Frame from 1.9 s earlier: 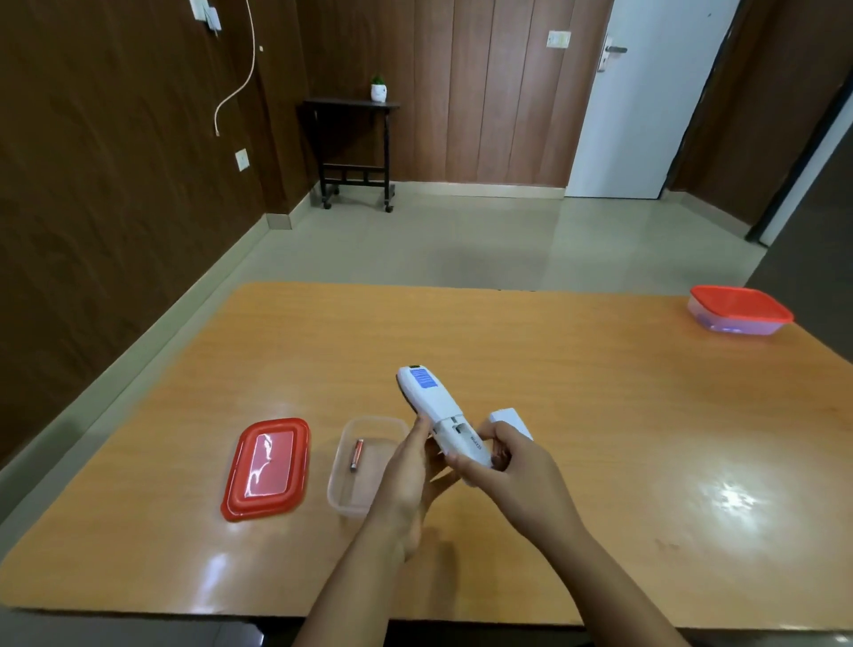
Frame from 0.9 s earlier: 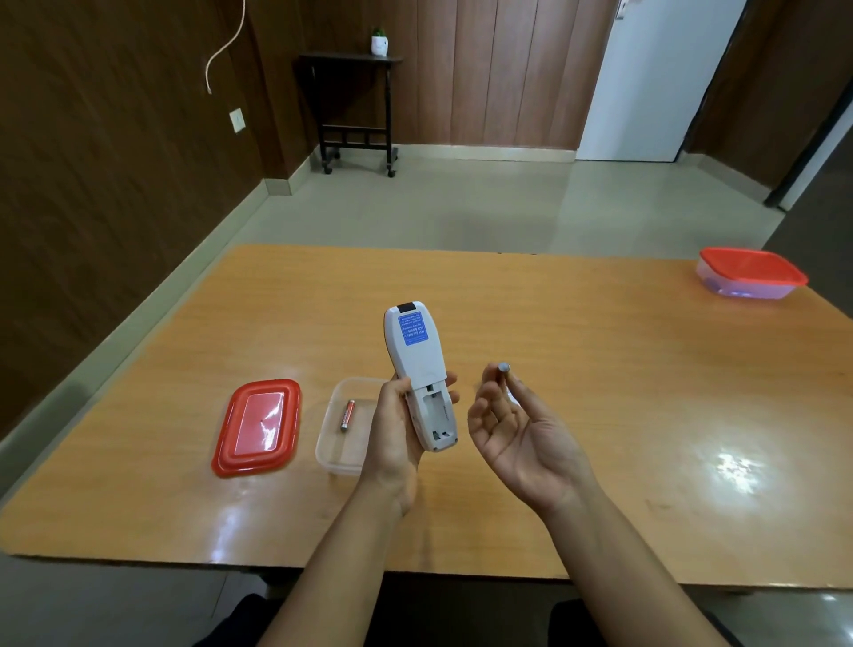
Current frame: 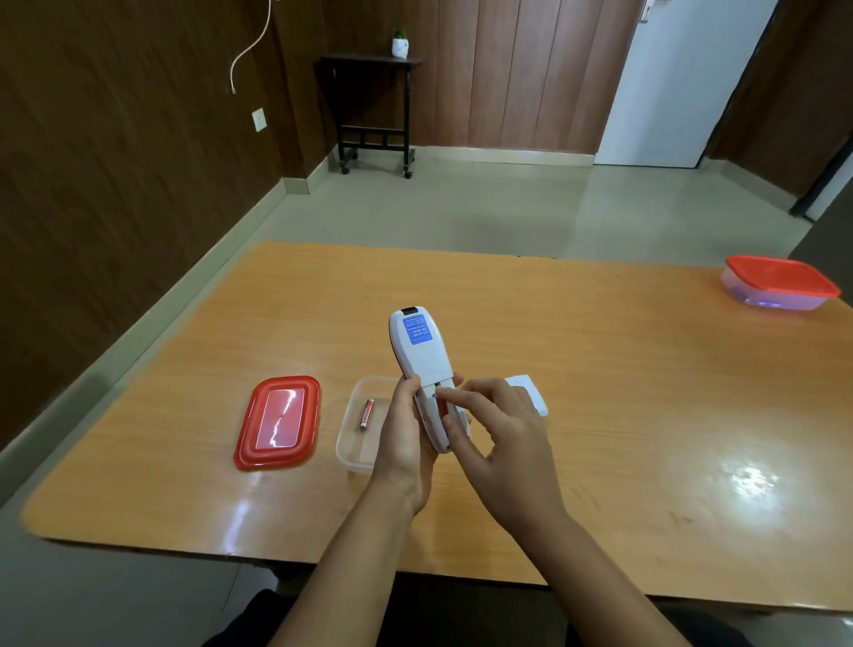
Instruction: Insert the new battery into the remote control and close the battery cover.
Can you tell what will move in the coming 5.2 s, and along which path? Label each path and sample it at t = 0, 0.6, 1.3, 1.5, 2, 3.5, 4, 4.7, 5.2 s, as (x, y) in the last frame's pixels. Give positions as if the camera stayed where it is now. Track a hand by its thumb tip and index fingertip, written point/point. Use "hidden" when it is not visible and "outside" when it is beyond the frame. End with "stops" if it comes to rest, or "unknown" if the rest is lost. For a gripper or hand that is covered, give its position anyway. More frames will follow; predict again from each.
white remote control: (426, 375) (348, 371) (272, 375) (284, 375) (394, 376) (448, 373) (449, 372) (424, 366) (437, 362)
red battery: (427, 397) (372, 407) (309, 400) (321, 399) (416, 412) (452, 404) (458, 406) (445, 391) hidden
red battery: (367, 414) (364, 414) (361, 415) (382, 388) (484, 391) (464, 397) (468, 398) (452, 386) hidden
white battery cover: (528, 395) (528, 395) (528, 395) (528, 395) (528, 395) (528, 395) (528, 395) (512, 387) (465, 386)
left hand: (419, 377)/(456, 371) (339, 372)/(381, 365) (271, 378)/(294, 360) (282, 376)/(307, 358) (387, 375)/(411, 361) (432, 372)/(474, 376) (434, 370)/(466, 366) (413, 365)/(437, 354) (421, 363)/(451, 358)
right hand: (451, 412)/(439, 388) (424, 414)/(408, 392) (356, 422)/(367, 397) (373, 406)/(388, 379) (489, 386)/(483, 383) (453, 427)/(472, 409) (469, 407)/(468, 393) (512, 396)/(505, 368) (468, 413)/(457, 370)

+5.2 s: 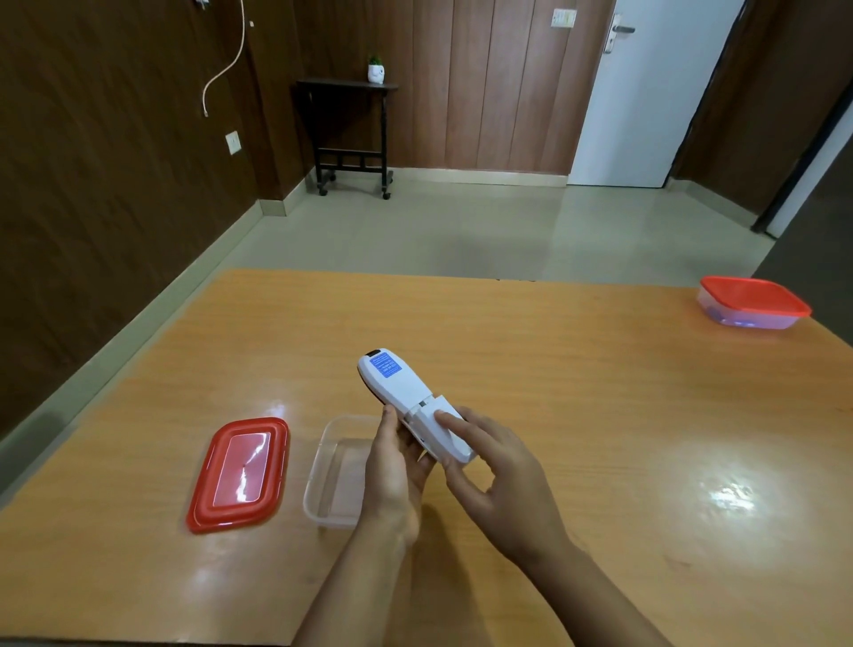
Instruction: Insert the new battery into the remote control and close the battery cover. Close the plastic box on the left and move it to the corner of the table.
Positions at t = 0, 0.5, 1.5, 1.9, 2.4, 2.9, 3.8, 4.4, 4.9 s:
white remote control: (413, 404) (405, 407) (424, 406) (427, 424) (434, 414) (460, 432) (466, 443) stops
red plastic lid: (240, 472) (240, 472) (240, 472) (240, 472) (240, 472) (248, 462) (354, 422) (356, 461) (356, 472)
clear plastic box: (341, 471) (341, 471) (341, 471) (341, 471) (341, 471) (341, 471) (341, 471) (341, 471) (347, 512)
left hand: (396, 404)/(429, 397) (416, 411)/(431, 396) (443, 415)/(433, 392) (434, 408)/(390, 385) (416, 404)/(384, 377) (287, 463)/(219, 429) (317, 412)/(334, 404) (316, 449)/(321, 420) (321, 459)/(330, 435)
right hand: (448, 461)/(435, 412) (434, 473)/(420, 418) (440, 453)/(447, 449) (454, 450)/(430, 467) (442, 457)/(451, 407) (465, 457)/(486, 438) (376, 439)/(388, 404) (376, 471)/(385, 439) (373, 494)/(388, 428)

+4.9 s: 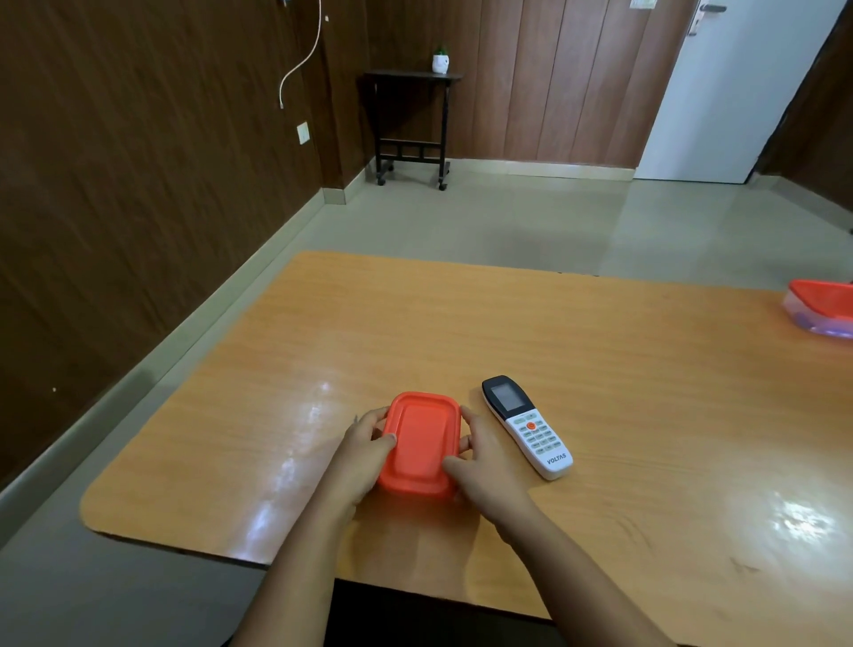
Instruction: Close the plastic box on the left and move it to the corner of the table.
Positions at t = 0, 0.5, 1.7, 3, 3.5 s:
white remote control: (528, 426) (528, 426) (528, 426) (528, 426) (538, 410)
red plastic lid: (420, 443) (448, 456) (262, 419) (179, 441) (179, 441)
clear plastic box: (418, 474) hidden hidden (179, 463) (179, 463)
left hand: (391, 426)/(398, 406) (424, 388)/(430, 410) (291, 443)/(233, 386) (426, 427)/(417, 396) (482, 441)/(464, 397)
right hand: (440, 462)/(453, 405) (491, 394)/(445, 431) (388, 480)/(396, 458) (454, 454)/(454, 442) (529, 430)/(551, 414)

